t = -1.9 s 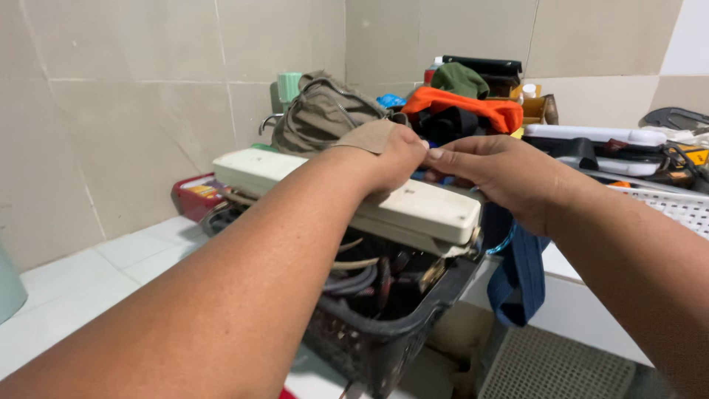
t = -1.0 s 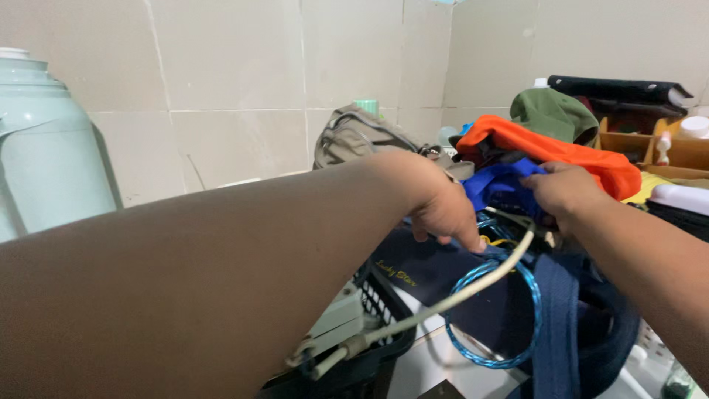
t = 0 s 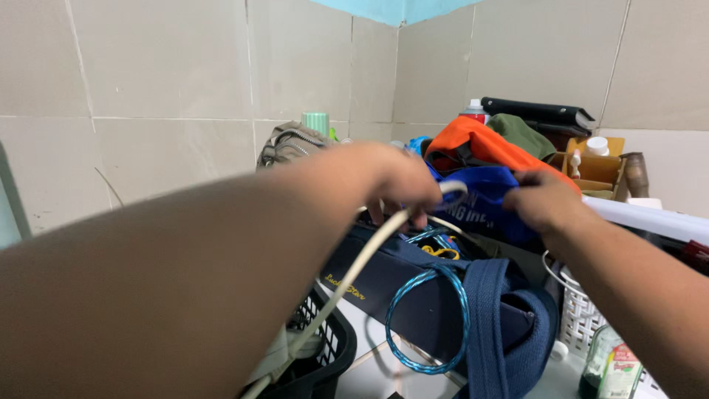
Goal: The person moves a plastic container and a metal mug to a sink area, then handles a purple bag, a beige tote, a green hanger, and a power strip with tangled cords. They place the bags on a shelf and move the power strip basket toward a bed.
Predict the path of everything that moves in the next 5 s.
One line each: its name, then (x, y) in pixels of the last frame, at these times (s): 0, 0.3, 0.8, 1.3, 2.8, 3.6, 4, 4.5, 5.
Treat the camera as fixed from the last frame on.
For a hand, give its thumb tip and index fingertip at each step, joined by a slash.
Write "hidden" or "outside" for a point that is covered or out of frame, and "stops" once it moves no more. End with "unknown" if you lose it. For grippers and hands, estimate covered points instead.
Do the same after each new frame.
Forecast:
blue tote bag: (482, 202) (440, 238) stops
orange bag with green cap: (493, 144) (475, 139) (488, 171) (491, 106) (437, 190) (565, 68) hidden hidden hidden
beige canvas bag: (294, 147) (294, 147) (294, 147) (294, 147) (326, 177) outside hidden hidden hidden
left hand: (428, 204)/(424, 215) (381, 217)/(381, 225) (451, 205)/(413, 219) (395, 105)/(389, 156) (312, 160)/(311, 164) outside outside unknown
right hand: (504, 201)/(512, 181) (483, 151)/(527, 114) (465, 192)/(493, 161) (481, 111)/(476, 90) (443, 195)/(429, 197) outside unknown

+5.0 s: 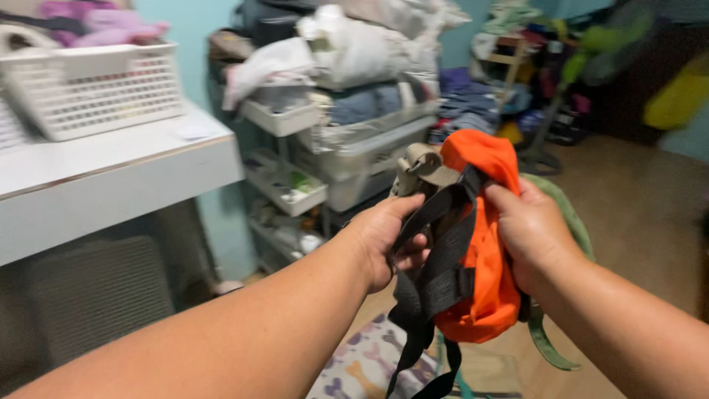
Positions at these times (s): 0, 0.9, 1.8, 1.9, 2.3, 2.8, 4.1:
orange bag with green cap: (479, 238) (557, 352) hidden hidden hidden hidden hidden
left hand: (419, 196)/(423, 208) (489, 261)/(482, 264) (251, 201)/(259, 182) (177, 200)/(191, 179) outside unknown
right hand: (488, 186)/(477, 174) (559, 287)/(561, 252) (272, 199)/(277, 169) (209, 195)/(221, 161) outside unknown

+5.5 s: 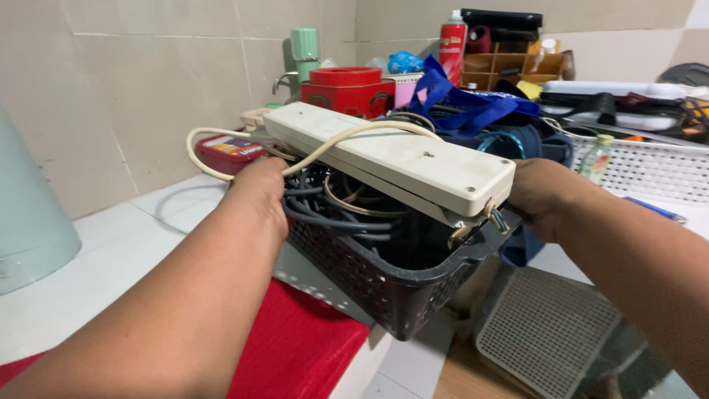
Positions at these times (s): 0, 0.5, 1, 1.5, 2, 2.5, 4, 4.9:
black plastic basket of cables: (377, 249) (497, 296) (615, 371) (462, 296) (381, 269) (375, 264) (422, 245) (422, 245)
white power strip with cream cord: (382, 155) (553, 161) (689, 220) (513, 172) (395, 170) (398, 165) (417, 176) (415, 159)
tangled brown cord: hidden (361, 126) (427, 165) (349, 134) hidden hidden hidden hidden
left hand: (278, 156)/(272, 166) (390, 128)/(386, 134) (471, 180)/(472, 188) (363, 154)/(360, 161) (255, 175)/(267, 191) outside (395, 107)/(383, 114) (500, 95)/(483, 90)
right hand: (471, 170)/(459, 182) (661, 213)/(627, 213) outside (621, 222)/(593, 222) (486, 186)/(468, 202) (509, 182)/(492, 196) (657, 108)/(624, 100) (674, 29)/(662, 15)

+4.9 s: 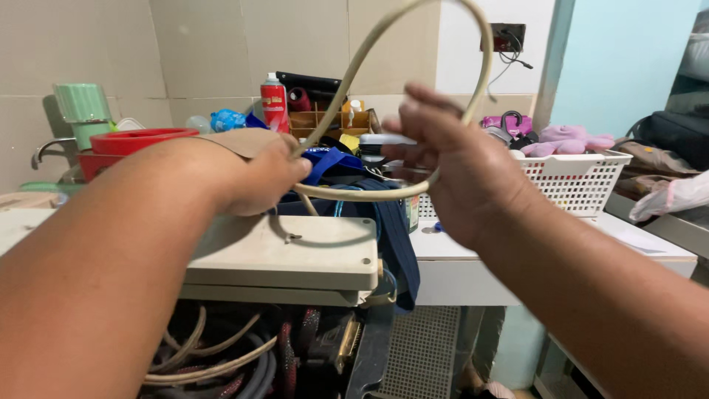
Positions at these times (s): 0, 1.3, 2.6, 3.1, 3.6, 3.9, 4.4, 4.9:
black plastic basket of cables: (266, 355) (266, 355) (266, 355) (266, 355) (266, 355) (266, 355) (217, 374) (208, 375)
white power strip with cream cord: (222, 253) (222, 242) (217, 235) (220, 237) (163, 230) (162, 228) (168, 236) (145, 243)
left hand: (309, 161)/(296, 155) (301, 85)/(290, 111) outside/(237, 43) (262, 3)/(331, 127) (197, 121)/(166, 136) (163, 168)/(121, 181) (163, 197)/(132, 187) (129, 208)/(94, 221)
right hand: (413, 115)/(407, 100) (322, 145)/(324, 140) (347, 111)/(332, 111) (388, 28)/(380, 77) (405, 171)/(396, 188) (351, 228)/(363, 229) (346, 265)/(333, 281) (333, 270)/(321, 286)

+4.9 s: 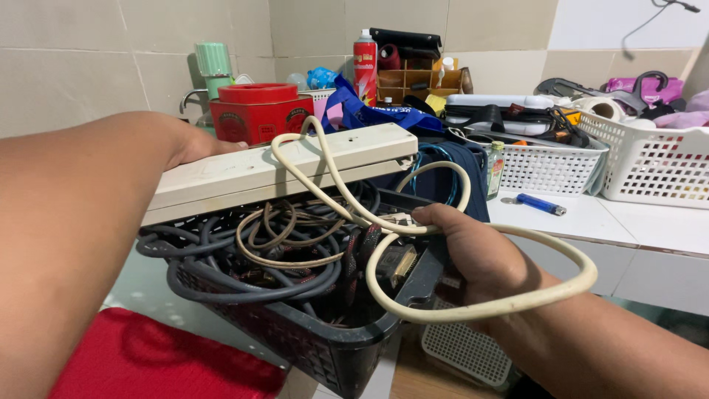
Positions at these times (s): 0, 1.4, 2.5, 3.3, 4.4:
black plastic basket of cables: (305, 283) outside (359, 363) (355, 377) (358, 359)
white power strip with cream cord: (260, 175) (495, 301) (243, 211) (294, 224) (209, 243)
tangled brown cord: hidden (425, 194) (241, 159) hidden (139, 115)
left hand: (248, 147)/(222, 156) (399, 204)/(392, 245) (215, 160)/(201, 193) (272, 173)/(265, 176) (130, 80)/(127, 123)
right hand: (417, 218)/(403, 231) outside (489, 228)/(478, 238) (473, 255)/(467, 269) (475, 251)/(471, 260)

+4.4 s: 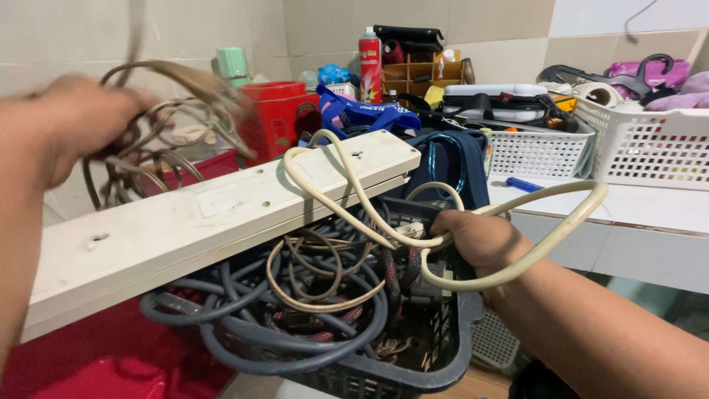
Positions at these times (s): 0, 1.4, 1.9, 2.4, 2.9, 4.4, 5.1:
black plastic basket of cables: (327, 299) outside outside outside hidden hidden hidden
white power strip with cream cord: (222, 222) (555, 312) outside outside hidden hidden hidden
tangled brown cord: (166, 127) (500, 234) (698, 337) outside hidden hidden hidden
left hand: (158, 102)/(158, 134) (480, 235)/(476, 254) (670, 335)/(667, 351) outside unknown
right hand: (436, 224)/(433, 232) outside outside unknown

